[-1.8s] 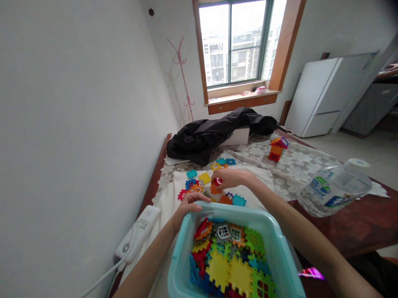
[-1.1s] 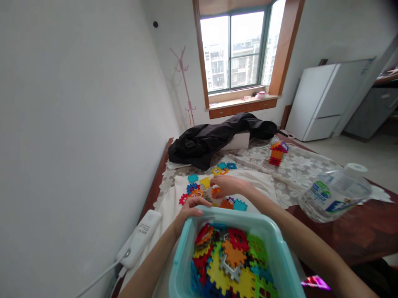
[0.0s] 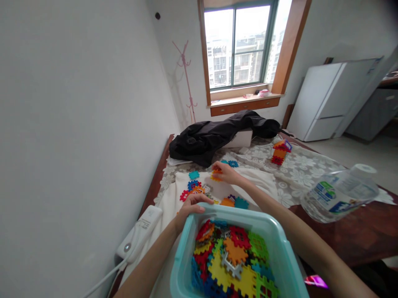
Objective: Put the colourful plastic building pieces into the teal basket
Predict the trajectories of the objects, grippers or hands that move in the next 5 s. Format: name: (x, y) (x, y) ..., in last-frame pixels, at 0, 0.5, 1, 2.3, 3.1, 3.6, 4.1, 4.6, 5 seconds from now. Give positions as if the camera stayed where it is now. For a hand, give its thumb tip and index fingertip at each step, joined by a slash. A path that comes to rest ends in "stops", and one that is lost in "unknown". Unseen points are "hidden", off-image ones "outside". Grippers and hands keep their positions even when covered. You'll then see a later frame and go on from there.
bunch of yellow, orange and blue building pieces: (218, 173) (222, 170) (225, 170) (232, 164) (232, 167) (228, 163) (228, 265) stops
right hand: (214, 175)/(212, 171) (218, 174)/(220, 168) (221, 173)/(223, 167) (229, 168)/(232, 160) (228, 168)/(230, 163) (221, 162)/(218, 155) (218, 208)/(203, 211) (229, 207)/(230, 194) (231, 209)/(229, 200)

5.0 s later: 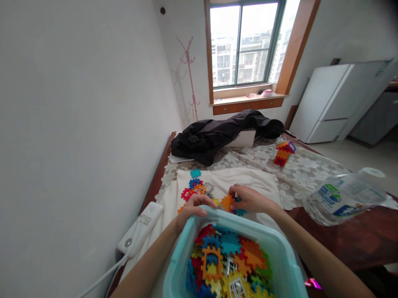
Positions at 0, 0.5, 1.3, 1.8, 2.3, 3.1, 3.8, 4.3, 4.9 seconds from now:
bunch of orange, teal and purple building pieces: (231, 204) (234, 187) (230, 263) stops
yellow and grey building pieces: (215, 201) (215, 201) (215, 200) (215, 199) (228, 191) (247, 249) stops
green and grey building pieces: hidden hidden hidden (204, 194) (204, 194) (208, 194) (217, 189) (221, 187) (217, 193)
right hand: (231, 208)/(229, 198) (234, 192)/(232, 180) (208, 205)/(205, 182) (211, 196)/(211, 191) (221, 184)/(223, 179) (209, 200)/(205, 191) (219, 190)/(214, 184) (221, 191)/(218, 186) (218, 198)/(215, 192)

